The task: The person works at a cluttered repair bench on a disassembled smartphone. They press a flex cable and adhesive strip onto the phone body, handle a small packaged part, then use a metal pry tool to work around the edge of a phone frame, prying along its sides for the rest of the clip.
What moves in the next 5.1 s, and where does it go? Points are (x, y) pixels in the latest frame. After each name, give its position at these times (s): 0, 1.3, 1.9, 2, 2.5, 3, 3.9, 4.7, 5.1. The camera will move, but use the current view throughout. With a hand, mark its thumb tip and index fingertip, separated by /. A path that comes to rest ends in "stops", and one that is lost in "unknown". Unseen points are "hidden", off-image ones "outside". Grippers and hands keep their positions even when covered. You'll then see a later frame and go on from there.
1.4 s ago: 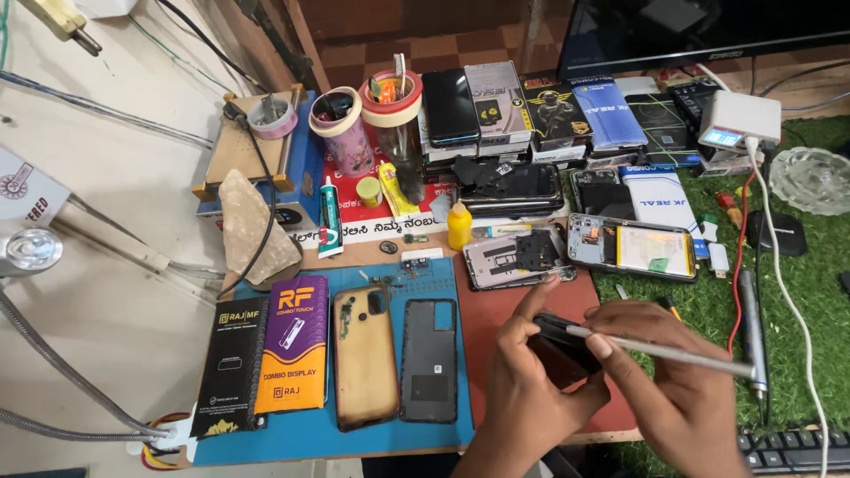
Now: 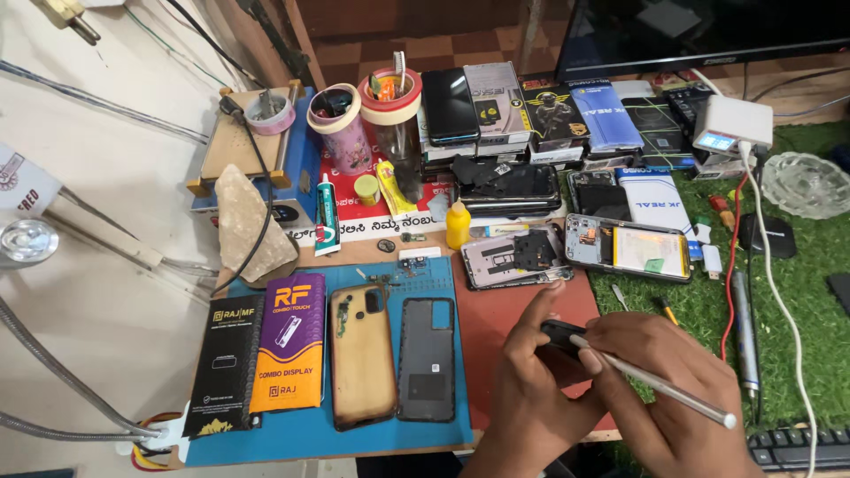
black smartphone frame: (563, 345) (576, 355) (578, 358) (579, 358) (579, 357) (578, 355) (555, 339) stops
silver metal pry tool: (651, 380) (655, 324) (654, 312) (655, 309) (651, 299) (647, 294) (674, 361) (695, 410) (656, 418)
left hand: (617, 369)/(550, 294) (606, 375)/(548, 334) (605, 379)/(547, 335) (606, 378)/(547, 335) (603, 378)/(546, 337) (606, 377)/(547, 337) (594, 361)/(525, 313) (586, 352)/(518, 287) (583, 348)/(526, 296)
right hand: (591, 360)/(594, 342) (608, 338)/(596, 328) (612, 331)/(595, 324) (611, 330)/(597, 322) (612, 319)/(594, 320) (610, 313)/(593, 316) (607, 357)/(604, 333) (647, 373)/(644, 361) (611, 371)/(632, 363)

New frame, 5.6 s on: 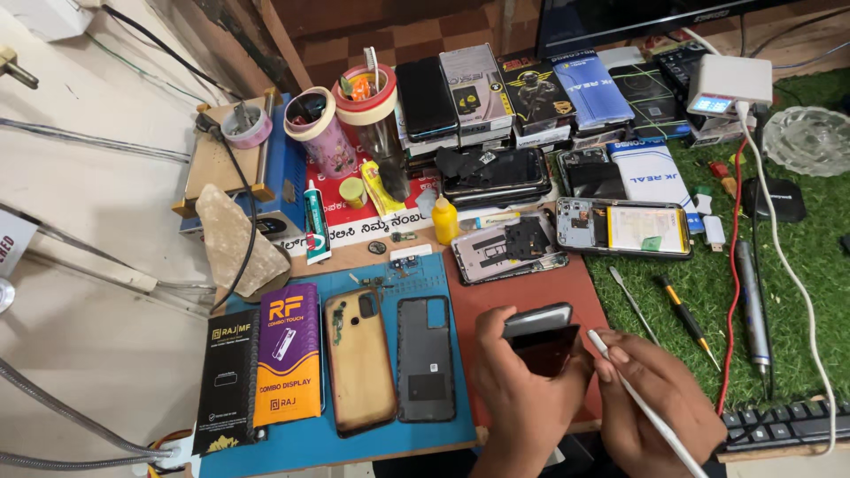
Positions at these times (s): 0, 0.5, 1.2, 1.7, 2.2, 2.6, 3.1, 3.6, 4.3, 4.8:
silver metal pry tool: (644, 405) (658, 370) (668, 329) (673, 326) (666, 329) (669, 330) (681, 394) (675, 349) (693, 369) (670, 409)
left hand: (587, 338)/(513, 307) (576, 331)/(505, 302) (572, 340)/(503, 301) (572, 363)/(508, 308) (581, 363)/(514, 311) (576, 364)/(509, 306) (574, 360)/(505, 312) (579, 359)/(542, 329) (577, 356)/(549, 328) (573, 346)/(548, 326)
right hand: (597, 361)/(617, 356) (616, 344)/(626, 334) (634, 324)/(631, 320) (642, 333)/(631, 326) (638, 339)/(625, 331) (639, 342)/(626, 333) (628, 381)/(627, 366) (639, 353)/(625, 341) (651, 363)/(644, 357) (615, 367)/(621, 353)

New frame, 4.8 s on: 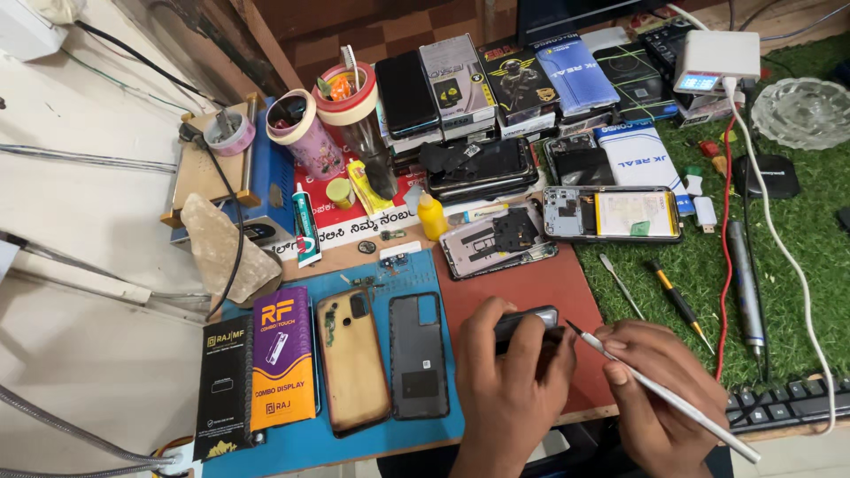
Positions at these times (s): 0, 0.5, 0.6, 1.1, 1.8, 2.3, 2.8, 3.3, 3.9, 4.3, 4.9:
black smartphone frame: (527, 328) (528, 328) (529, 330) (532, 342) (525, 342) (526, 344) (524, 352) (518, 349) (526, 359) (523, 358) (522, 351)
silver metal pry tool: (664, 394) (660, 395) (657, 404) (621, 421) (668, 379) (669, 397) (608, 426) (660, 387) (660, 371) (672, 378) (623, 424)
left hand: (566, 336)/(538, 317) (566, 333)/(540, 316) (566, 334)/(540, 317) (564, 344)/(540, 335) (551, 338)/(533, 334) (554, 343)/(533, 335) (566, 347)/(536, 343) (548, 345)/(523, 341) (559, 362)/(536, 346) (558, 362)/(541, 350) (559, 347)/(537, 342)
right hand: (608, 355)/(614, 340) (601, 357)/(609, 341) (598, 361)/(604, 345) (577, 372)/(600, 371) (612, 360)/(610, 350) (612, 371)/(606, 353) (574, 385)/(589, 382) (605, 372)/(600, 357) (617, 371)/(603, 357) (628, 379)/(613, 364) (579, 391)/(600, 382)

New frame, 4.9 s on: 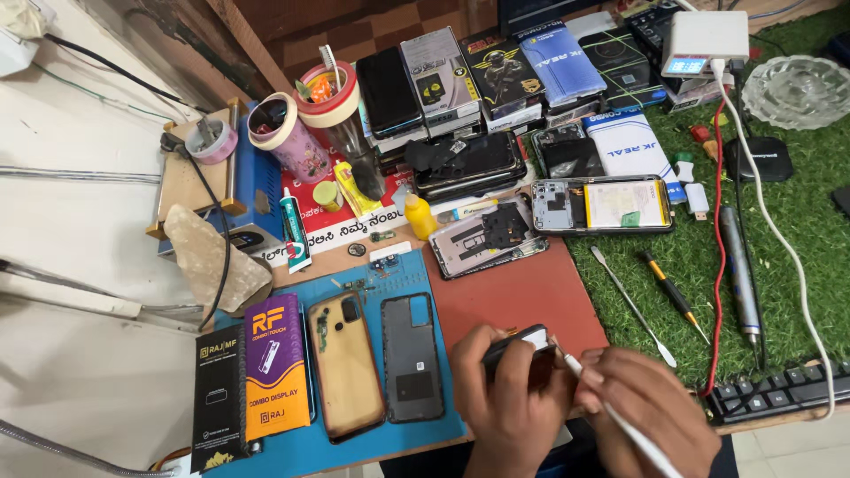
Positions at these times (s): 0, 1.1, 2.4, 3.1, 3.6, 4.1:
silver metal pry tool: (619, 418) (661, 385) (618, 422) (656, 384) (665, 374) (678, 361)
right hand: (574, 387)/(595, 377) (613, 375)/(604, 357) (576, 383)/(595, 376) (599, 372)/(591, 353) (610, 367)/(596, 352) (627, 359)/(611, 348)

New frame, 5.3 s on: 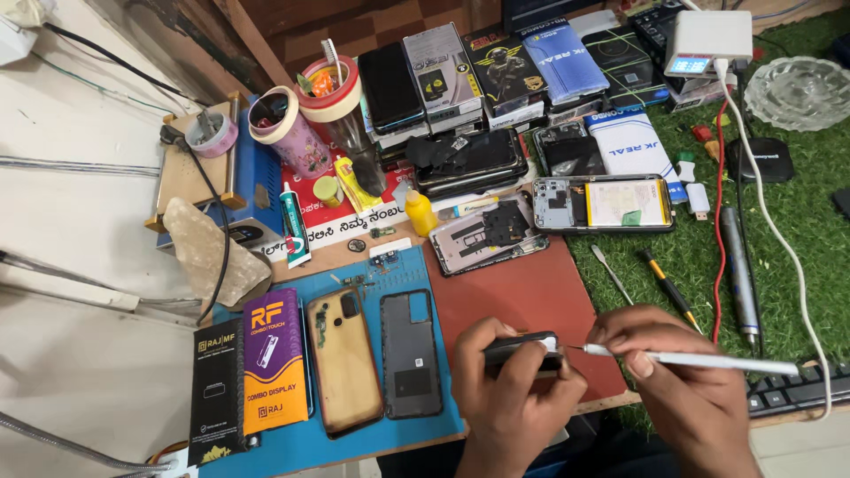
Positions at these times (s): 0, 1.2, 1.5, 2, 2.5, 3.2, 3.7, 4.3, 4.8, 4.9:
silver metal pry tool: (684, 358) (682, 342) (682, 340) (685, 372) (677, 400) (614, 428) (605, 419) (650, 379) (667, 389) (667, 396)
left hand: (553, 359)/(537, 343) (563, 366)/(545, 349) (564, 367)/(547, 346) (555, 354)/(548, 338) (551, 347)/(538, 333) (564, 355)/(544, 344) (556, 343)/(531, 334) (541, 343)/(523, 339) stops
right hand: (634, 359)/(614, 346) (623, 353)/(609, 343) (634, 356)/(612, 346) (634, 369)/(614, 354) (615, 372)/(611, 352) (579, 392)/(594, 390) (563, 377)/(581, 373) (599, 363)/(590, 349) (611, 369)/(603, 353) (610, 374)/(604, 356)

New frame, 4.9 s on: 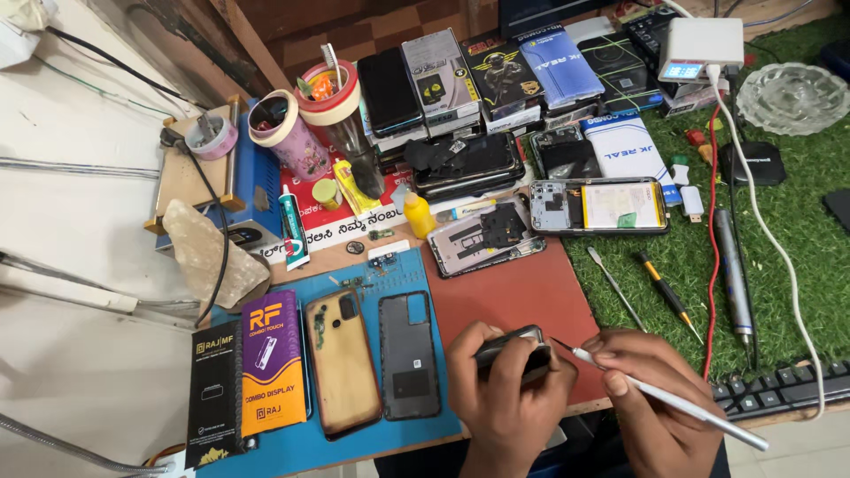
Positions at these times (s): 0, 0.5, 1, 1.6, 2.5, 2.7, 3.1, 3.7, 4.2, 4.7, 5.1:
silver metal pry tool: (664, 396) (618, 425) (602, 427) (642, 407) (661, 400) (634, 425) (597, 436) (654, 414) (650, 419) (593, 437) (609, 432)
left hand: (540, 342)/(527, 334) (553, 351)/(537, 344) (554, 349)/(536, 347) (542, 345)/(526, 344) (543, 351)/(532, 346) (553, 351)/(534, 346) (559, 355)/(539, 351) (545, 353)/(528, 346) (550, 350)/(531, 345) (559, 355)/(536, 353) (550, 357)/(532, 355)
right hand: (608, 375)/(601, 357) (578, 384)/(591, 377) (565, 381)/(580, 379) (585, 376)/(585, 361) (603, 379)/(600, 362) (585, 390)/(592, 373) (565, 395)/(582, 400) (592, 382)/(590, 368) (591, 386)/(591, 366) (565, 395)/(576, 396) (567, 392)/(580, 389)

